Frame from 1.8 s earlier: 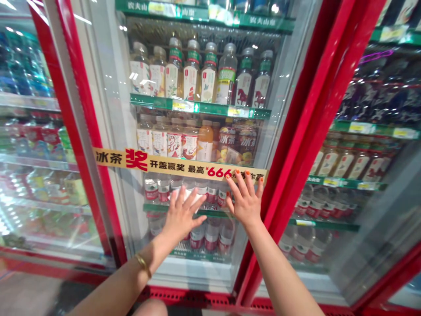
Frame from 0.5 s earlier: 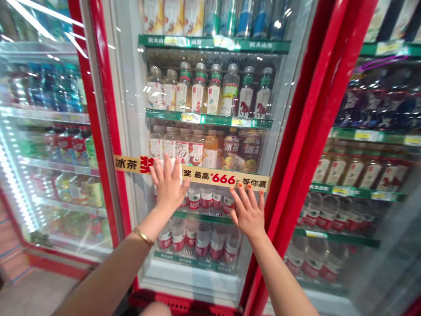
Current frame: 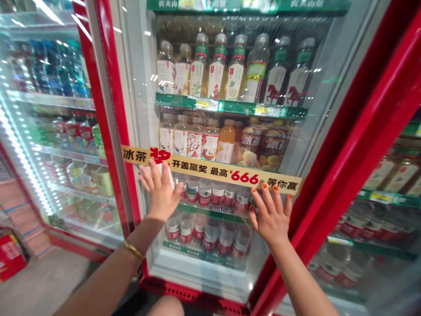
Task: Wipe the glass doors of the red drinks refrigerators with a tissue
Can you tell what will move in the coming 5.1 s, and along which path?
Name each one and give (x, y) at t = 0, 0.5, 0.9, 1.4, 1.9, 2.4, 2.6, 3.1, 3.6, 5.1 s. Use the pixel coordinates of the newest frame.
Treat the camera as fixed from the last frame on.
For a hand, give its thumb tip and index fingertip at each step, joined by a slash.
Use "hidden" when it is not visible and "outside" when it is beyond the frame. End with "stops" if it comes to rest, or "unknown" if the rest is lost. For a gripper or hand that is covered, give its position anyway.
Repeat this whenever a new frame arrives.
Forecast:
white tissue: (162, 178) (160, 193) (196, 226) (196, 187) (206, 161) (235, 197) (246, 197) (279, 188) (281, 193) (280, 204)
left hand: (179, 184)/(161, 164) (175, 195)/(153, 181) (213, 236)/(215, 220) (215, 199)/(210, 174) (228, 178)/(222, 149) (230, 233)/(223, 186) (222, 205)/(223, 185) (211, 185)/(215, 167) stops
right hand: (250, 208)/(252, 191) (250, 207)/(252, 192) (250, 208)/(251, 191) (249, 208)/(252, 191) (249, 207)/(250, 190) (223, 220)/(221, 204) (234, 211)/(240, 193) (253, 194)/(277, 178) (247, 196)/(259, 176) (249, 205)/(259, 189)

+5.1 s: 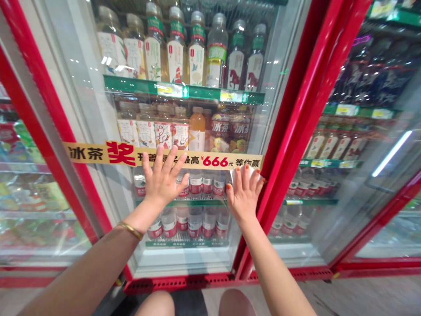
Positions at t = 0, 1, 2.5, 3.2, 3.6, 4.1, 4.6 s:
white tissue: (249, 181) (233, 177) (200, 149) (223, 141) (188, 142) (181, 125) (148, 83)
left hand: (186, 175)/(184, 155) (187, 175)/(185, 155) (155, 156)/(143, 130) (137, 157)/(123, 132) (138, 158)/(122, 133) (143, 159)/(122, 133) (142, 159)/(112, 133)
right hand: (224, 187)/(231, 171) (213, 186)/(219, 169) (184, 171)/(180, 146) (203, 155)/(204, 130) (172, 164)/(162, 139) (163, 150)/(147, 125) (134, 113)/(109, 89)

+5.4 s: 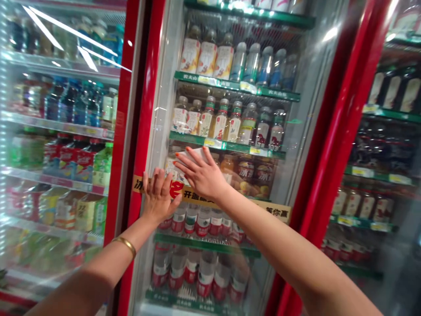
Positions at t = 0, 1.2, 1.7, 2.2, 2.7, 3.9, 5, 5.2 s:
white tissue: (196, 159) (268, 207) (238, 225) (230, 232) (220, 221) (235, 208) (208, 222) (262, 190)
left hand: (179, 194)/(170, 177) (179, 194)/(179, 175) (179, 194)/(178, 173) (182, 197)/(182, 176) (181, 195)/(182, 177) (182, 196)/(185, 178) stops
right hand: (186, 179)/(173, 165) (243, 217)/(255, 199) (218, 235)/(224, 216) (212, 244)/(216, 225) (203, 235)/(207, 215) (215, 223)/(220, 203) (200, 242)/(197, 218) (244, 197)/(256, 178)

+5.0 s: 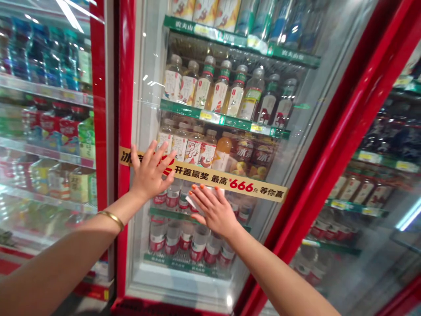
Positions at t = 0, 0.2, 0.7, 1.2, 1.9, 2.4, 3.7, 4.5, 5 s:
white tissue: (201, 198) (259, 170) (250, 197) (208, 191) (202, 194) (214, 171) (173, 135) (201, 152) (236, 151)
left hand: (173, 171)/(175, 153) (173, 171)/(176, 153) (174, 172)/(176, 152) (173, 171)/(175, 152) (173, 171)/(175, 153) (173, 171)/(176, 152) (168, 198)/(163, 182) stops
right hand: (192, 216)/(189, 194) (239, 176)/(255, 156) (232, 202)/(240, 184) (188, 209)/(193, 183) (189, 212)/(186, 190) (192, 185)/(199, 160) (146, 153)/(144, 127) (181, 169)/(181, 141) (207, 155)/(222, 127)

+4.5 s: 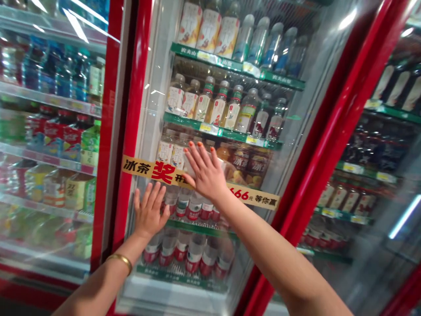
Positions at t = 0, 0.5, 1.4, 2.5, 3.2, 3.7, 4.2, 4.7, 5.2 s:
white tissue: (201, 162) (233, 161) (233, 213) (225, 223) (256, 209) (250, 205) (232, 207) (210, 206) (176, 184)
left hand: (167, 204)/(164, 189) (167, 205)/(164, 189) (166, 205)/(164, 188) (166, 205)/(163, 189) (167, 205)/(165, 189) (168, 205)/(164, 189) (171, 207)/(172, 192) (209, 226)/(218, 206) (189, 196)/(186, 174)
right hand: (182, 177)/(183, 151) (207, 165)/(220, 139) (214, 219)/(220, 201) (204, 227)/(218, 210) (240, 200)/(259, 187) (226, 198)/(241, 180) (207, 203)/(218, 185) (239, 209)/(247, 190) (233, 207)/(239, 191)

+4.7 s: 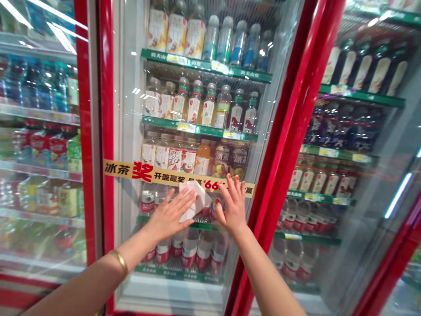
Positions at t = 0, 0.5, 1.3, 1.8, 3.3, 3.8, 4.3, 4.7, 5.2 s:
white tissue: (191, 198) (156, 181) (165, 201) (175, 199) hidden hidden hidden (144, 162) (160, 157)
left hand: (192, 217)/(198, 198) (172, 192)/(165, 171) (178, 203)/(156, 184) (189, 215)/(171, 188) unknown

